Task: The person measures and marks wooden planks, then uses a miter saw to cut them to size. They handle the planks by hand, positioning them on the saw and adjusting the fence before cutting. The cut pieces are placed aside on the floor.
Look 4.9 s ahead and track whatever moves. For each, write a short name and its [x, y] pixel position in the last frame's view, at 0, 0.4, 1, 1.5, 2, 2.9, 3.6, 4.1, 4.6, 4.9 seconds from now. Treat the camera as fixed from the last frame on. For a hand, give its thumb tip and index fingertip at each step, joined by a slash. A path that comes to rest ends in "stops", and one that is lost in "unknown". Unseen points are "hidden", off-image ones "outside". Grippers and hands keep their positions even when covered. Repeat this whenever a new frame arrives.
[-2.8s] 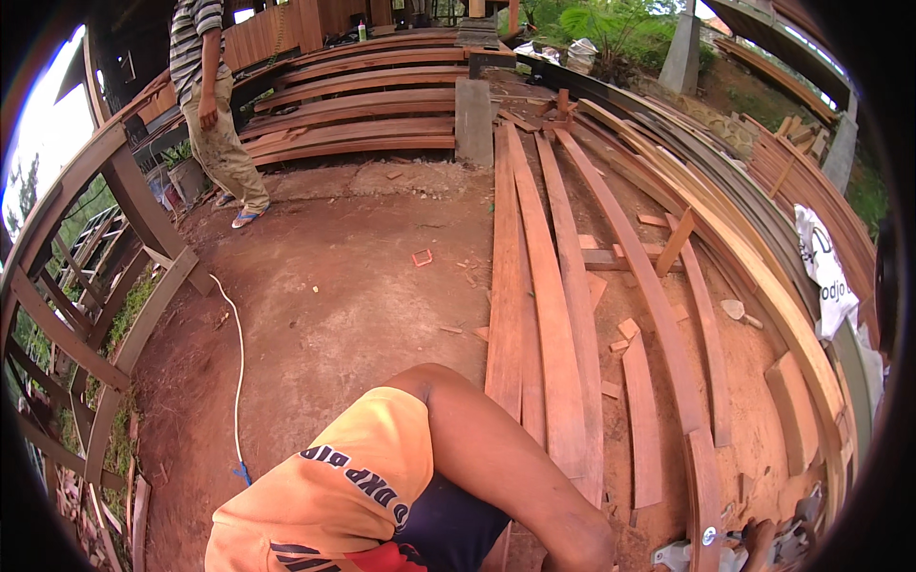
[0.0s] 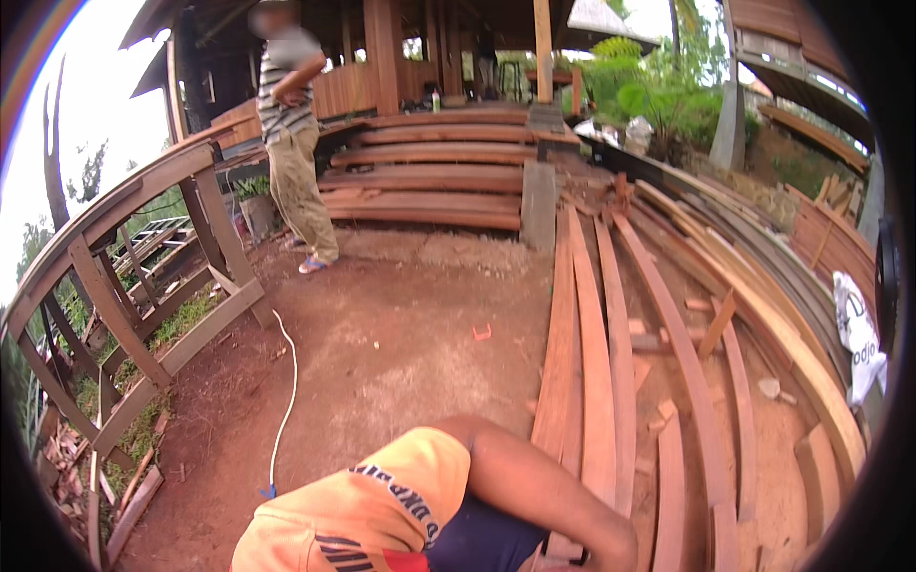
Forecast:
short reddish-brown wooden plank: [724, 541] [724, 541] [724, 541] [724, 541] [724, 541] [782, 548] [759, 556] [724, 571] outside outside

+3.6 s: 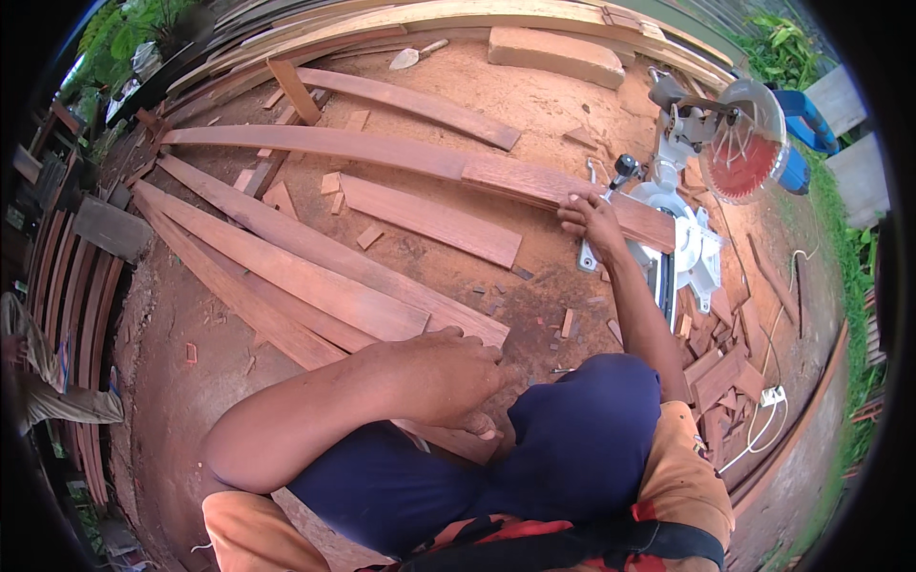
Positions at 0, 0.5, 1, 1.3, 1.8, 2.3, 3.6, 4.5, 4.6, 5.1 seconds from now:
short reddish-brown wooden plank: [565, 192] [557, 211] [532, 304] [510, 309] [547, 292] hidden hidden hidden hidden hidden
short reddish-brown wooden plank: [558, 204] [562, 210] [558, 295] [539, 314] [572, 330] hidden hidden hidden hidden [50, 455]
left hand: [482, 437]/[510, 372] [486, 447]/[488, 388] [503, 437]/[500, 378] [506, 443]/[512, 390] [463, 385]/[451, 363] outside unknown
right hand: [570, 191]/[564, 195] [577, 194]/[557, 207] [571, 283]/[556, 294] [562, 291]/[548, 303] [604, 308]/[585, 329] [514, 368]/[481, 436] unknown

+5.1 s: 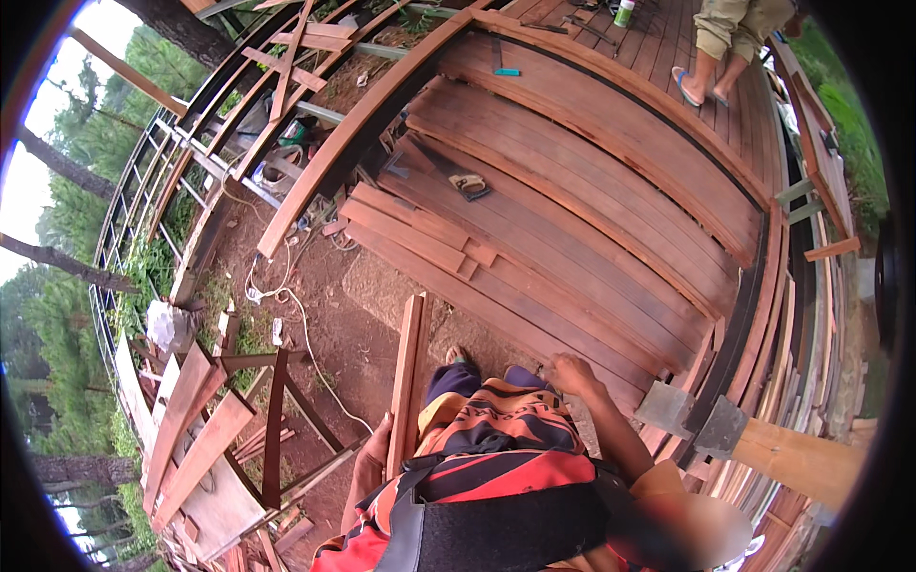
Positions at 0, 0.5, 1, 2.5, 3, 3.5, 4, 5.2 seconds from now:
short reddish-brown wooden plank: [405, 389] [443, 295] [490, 203] outside outside [464, 8] [470, 10] [485, 17]
short reddish-brown wooden plank: [419, 392] [470, 297] [514, 209] [530, 5] [526, 6] [503, 18] [509, 15] [510, 5]
left hand: [382, 416]/[410, 417] [406, 318]/[427, 337] [458, 201]/[472, 258] outside outside [475, 1]/[467, 9] [480, 2]/[474, 10] [497, 4]/[485, 6]
right hand: [542, 376]/[551, 367] [502, 303]/[509, 290] [544, 173]/[544, 176] outside/[549, 13] [525, 2]/[533, 15] [501, 19]/[509, 28] [507, 15]/[515, 20] [495, 17]/[508, 10]

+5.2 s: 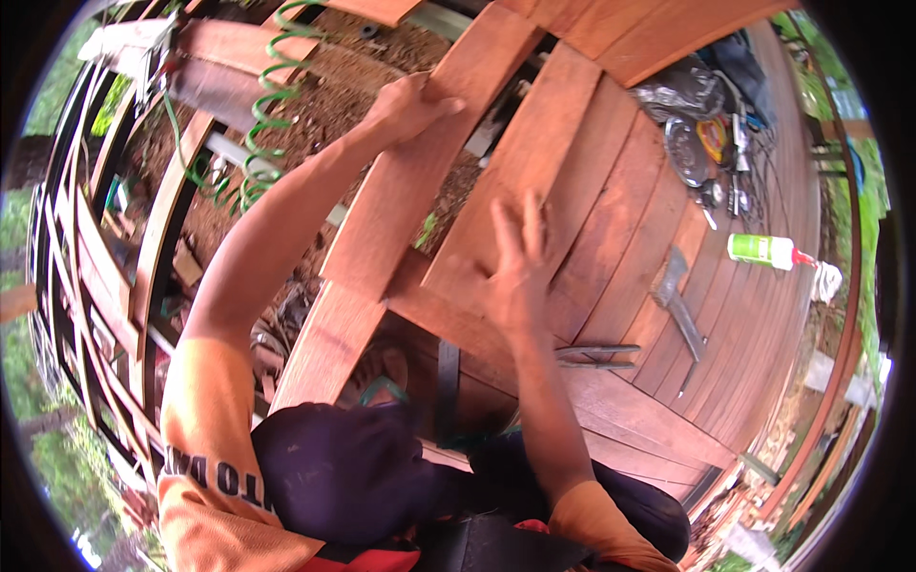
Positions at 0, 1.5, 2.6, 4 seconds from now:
short reddish-brown wooden plank: [422, 150] [391, 177] [413, 146] [435, 114]
short reddish-brown wooden plank: [512, 179] [506, 170] [509, 162] [508, 158]
left hand: [465, 107]/[426, 86] [462, 125]/[420, 69] [422, 142]/[394, 134] [455, 90]/[427, 85]
right hand: [450, 260]/[499, 201] [424, 219]/[439, 200] [433, 209]/[440, 198] [439, 210]/[451, 182]

